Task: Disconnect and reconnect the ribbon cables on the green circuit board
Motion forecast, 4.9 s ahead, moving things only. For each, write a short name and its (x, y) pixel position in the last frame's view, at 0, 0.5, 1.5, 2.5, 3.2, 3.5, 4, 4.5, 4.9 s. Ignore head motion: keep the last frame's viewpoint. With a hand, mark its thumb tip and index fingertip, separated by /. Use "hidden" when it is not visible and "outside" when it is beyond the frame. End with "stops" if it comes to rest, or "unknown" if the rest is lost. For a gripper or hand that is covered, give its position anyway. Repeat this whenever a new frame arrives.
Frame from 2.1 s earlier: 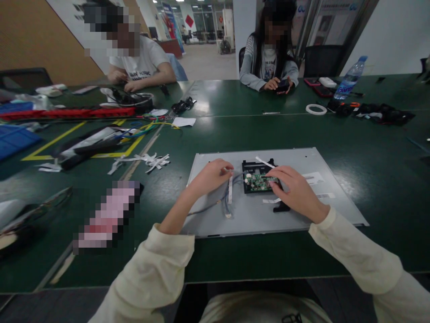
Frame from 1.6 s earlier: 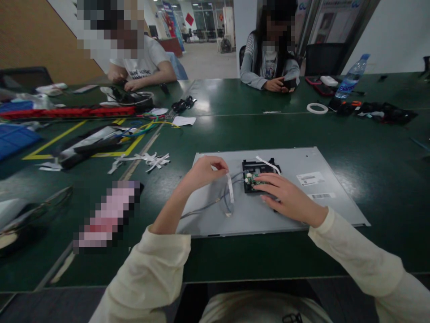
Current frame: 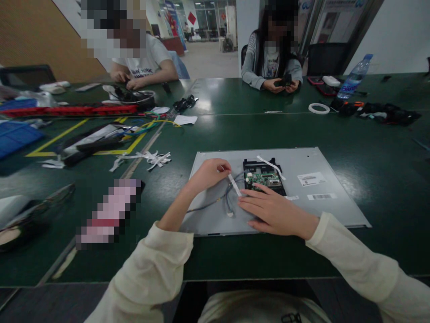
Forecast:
left hand: (229, 172)/(231, 174) (229, 172)/(231, 174) (229, 183)/(225, 186) (230, 181)/(232, 172) (229, 168)/(227, 168) (231, 171)/(230, 168) (232, 181)/(233, 171) (234, 182)/(229, 155) (233, 175)/(225, 152)
right hand: (250, 225)/(237, 208) (249, 221)/(238, 206) (249, 220)/(238, 206) (250, 220)/(238, 206) (251, 220)/(236, 207) (250, 221)/(235, 209) (250, 222)/(235, 208) (249, 222)/(235, 207) (250, 239)/(234, 217)

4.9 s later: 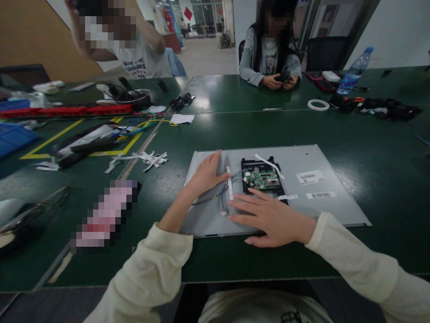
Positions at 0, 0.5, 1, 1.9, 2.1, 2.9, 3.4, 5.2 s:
grey metal display panel: (269, 189) (269, 190) (290, 178) (360, 170) (364, 170) (370, 166) (373, 164) (377, 161)
green circuit board in black bracket with cables: (261, 179) (261, 179) (272, 166) (350, 154) (355, 154) (370, 153) (378, 152) hidden
long white tape strip: (230, 183) (230, 183) (244, 163) hidden hidden hidden hidden hidden
white tape strip: (288, 197) (288, 197) (293, 186) hidden hidden hidden hidden hidden
left hand: (230, 174)/(222, 152) (227, 166)/(219, 147) (223, 162)/(218, 145) (226, 167)/(222, 150) (226, 168)/(223, 152) (228, 173)/(227, 158) stops
right hand: (248, 241)/(230, 218) (248, 240)/(230, 224) (250, 205)/(238, 192) (307, 152)/(310, 141) (308, 156)/(310, 144) unknown

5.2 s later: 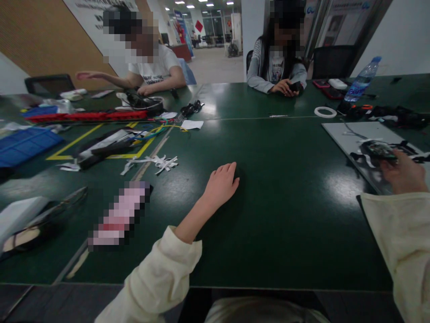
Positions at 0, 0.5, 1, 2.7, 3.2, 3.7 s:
green circuit board in black bracket with cables: hidden hidden (316, 145) (261, 194) stops
white tape strip: hidden hidden (319, 166) (277, 216) stops
left hand: (238, 178)/(237, 164) (238, 178)/(237, 164) (240, 171)/(237, 159) (247, 181)/(246, 171) stops

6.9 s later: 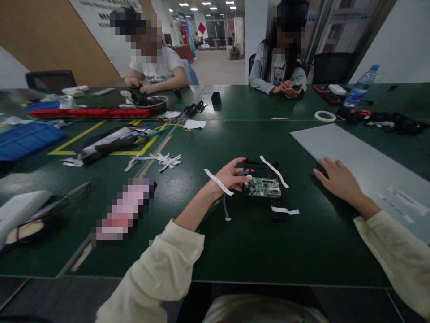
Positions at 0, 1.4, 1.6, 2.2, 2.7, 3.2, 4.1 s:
grey metal display panel: hidden (349, 175) (349, 175) (336, 178) (329, 180) (296, 185) (263, 199)
long white tape strip: (219, 182) (219, 183) (220, 184) (216, 181) (211, 178) (211, 177) (228, 189)
white tape strip: (285, 211) (310, 169) (318, 166) (329, 161) (336, 158) (296, 160) (289, 147)

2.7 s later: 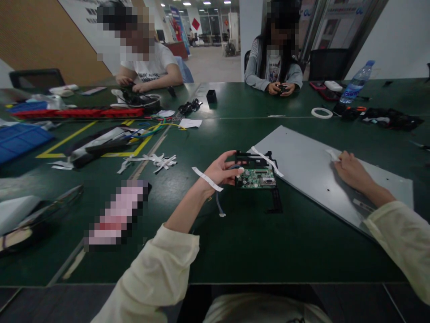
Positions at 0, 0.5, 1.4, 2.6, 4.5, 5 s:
grey metal display panel: (326, 177) (293, 183) (261, 198) stops
green circuit board in black bracket with cables: (257, 179) (257, 179) (263, 184) stops
long white tape strip: (207, 179) (206, 178) (225, 190) (225, 194) hidden (254, 187)
white tape strip: (333, 155) (293, 158) (286, 146) (282, 149) (292, 146) (299, 153)
left hand: (244, 172)/(240, 152) (245, 172)/(240, 151) (251, 179)/(245, 161) (254, 191)/(254, 163) unknown
right hand: (335, 163)/(334, 162) (299, 167)/(295, 163) (289, 152)/(290, 153) (285, 156)/(285, 158) (294, 154)/(294, 155) (301, 165)/(300, 163)

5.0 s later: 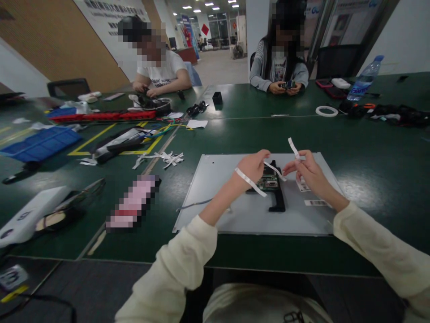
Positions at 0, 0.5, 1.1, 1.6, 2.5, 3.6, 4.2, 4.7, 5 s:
long white tape strip: (251, 182) (247, 180) (244, 186) (252, 200) (256, 220) (258, 220) (251, 209) (250, 210) (250, 177)
white tape strip: (294, 150) (288, 156) (277, 177) (284, 194) (281, 197) stops
left hand: (263, 161)/(273, 156) (260, 162)/(265, 162) (273, 162)/(275, 162) (274, 190)/(276, 186) (270, 195)/(274, 191) (270, 195)/(268, 190) (270, 193)/(267, 195) (268, 191)/(267, 193) (237, 166)/(235, 168)
right hand: (295, 161)/(296, 160) (286, 169)/(288, 165) (286, 184)/(285, 187) (288, 195)/(285, 193) (289, 193)/(288, 192) (296, 194)/(296, 192) (279, 219)/(270, 209) (269, 231)/(261, 231) (265, 196)/(257, 195)

